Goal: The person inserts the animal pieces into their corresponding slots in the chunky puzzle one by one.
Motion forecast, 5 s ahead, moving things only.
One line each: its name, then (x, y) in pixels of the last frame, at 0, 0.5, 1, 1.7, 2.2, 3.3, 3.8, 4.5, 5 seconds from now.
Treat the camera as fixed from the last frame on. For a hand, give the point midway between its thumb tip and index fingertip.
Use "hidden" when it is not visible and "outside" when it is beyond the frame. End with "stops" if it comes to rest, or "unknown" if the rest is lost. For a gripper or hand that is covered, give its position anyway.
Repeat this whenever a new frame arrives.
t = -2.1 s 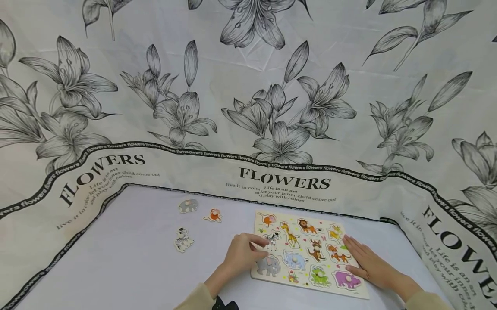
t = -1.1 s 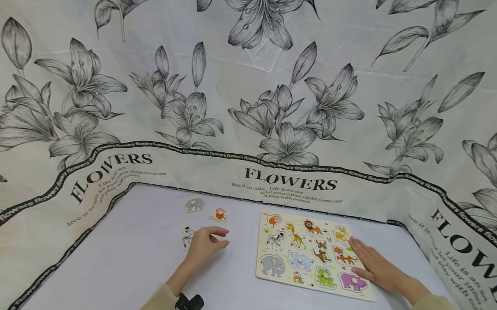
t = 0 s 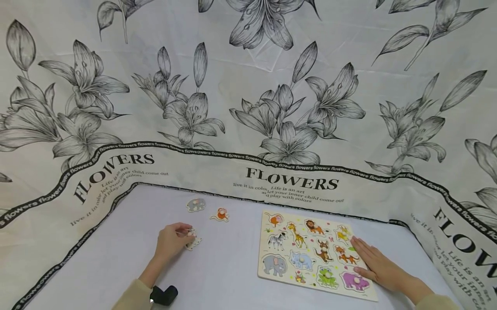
zebra puzzle piece: (192, 239) (192, 239) (193, 239) (204, 237) (219, 236) (249, 235) (266, 236) (277, 240) (278, 241)
left hand: (201, 231) (199, 233) (200, 233) (212, 230) (228, 230) (260, 229) (275, 231) (286, 235) (288, 236)

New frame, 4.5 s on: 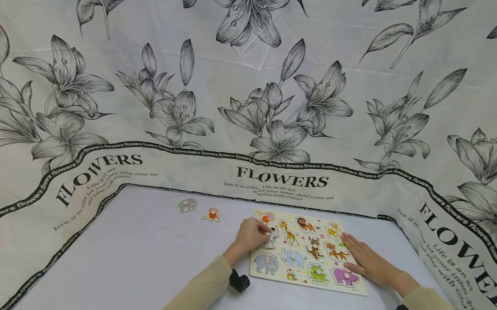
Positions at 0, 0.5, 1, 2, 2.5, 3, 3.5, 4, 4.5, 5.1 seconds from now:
left hand: (277, 233) (280, 234) (279, 235) (270, 227) (252, 215) (230, 208) (223, 209) stops

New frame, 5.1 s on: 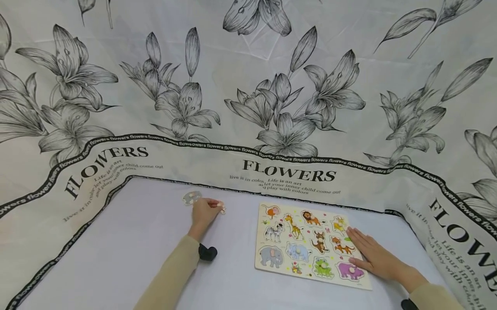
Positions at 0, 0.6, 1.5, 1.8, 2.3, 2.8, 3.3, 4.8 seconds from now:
orange monkey puzzle piece: (221, 208) (221, 208) (234, 205) (240, 205) (253, 208) (265, 209) (273, 211) (273, 213)
left hand: (228, 205) (229, 204) (244, 200) (250, 202) (262, 205) (274, 205) (281, 207) (284, 209)

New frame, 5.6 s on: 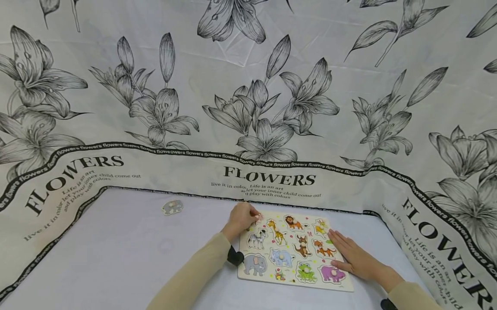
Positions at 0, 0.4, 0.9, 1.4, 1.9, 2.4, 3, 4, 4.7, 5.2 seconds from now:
left hand: (266, 216) (266, 216) (264, 219) (255, 216) (237, 215) (215, 211) (191, 207) (181, 204) stops

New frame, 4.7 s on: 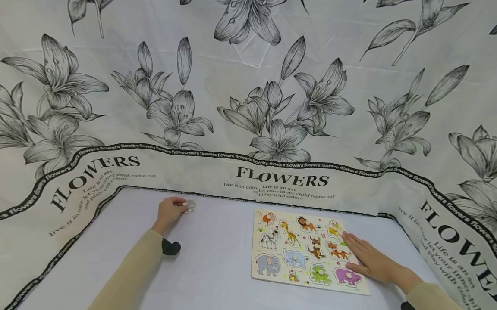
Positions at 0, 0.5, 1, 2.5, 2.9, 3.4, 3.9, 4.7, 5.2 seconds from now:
gray elephant puzzle piece: (187, 206) (187, 206) (188, 206) (200, 217) (212, 220) (227, 228) (244, 238) (261, 251) (265, 262)
left hand: (195, 204) (194, 204) (195, 204) (206, 213) (218, 216) (233, 223) (249, 233) (265, 246) (272, 256)

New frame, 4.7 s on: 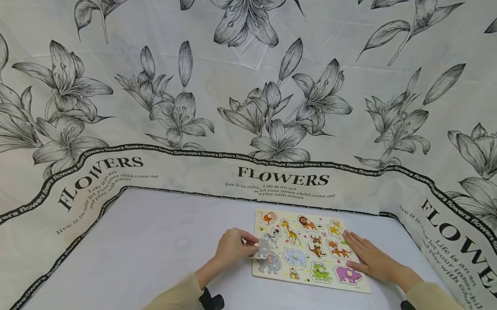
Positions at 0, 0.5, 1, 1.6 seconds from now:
gray elephant puzzle piece: (261, 249) (266, 259) (269, 262) (270, 264)
left hand: (266, 245) (272, 254) (275, 258) (278, 259)

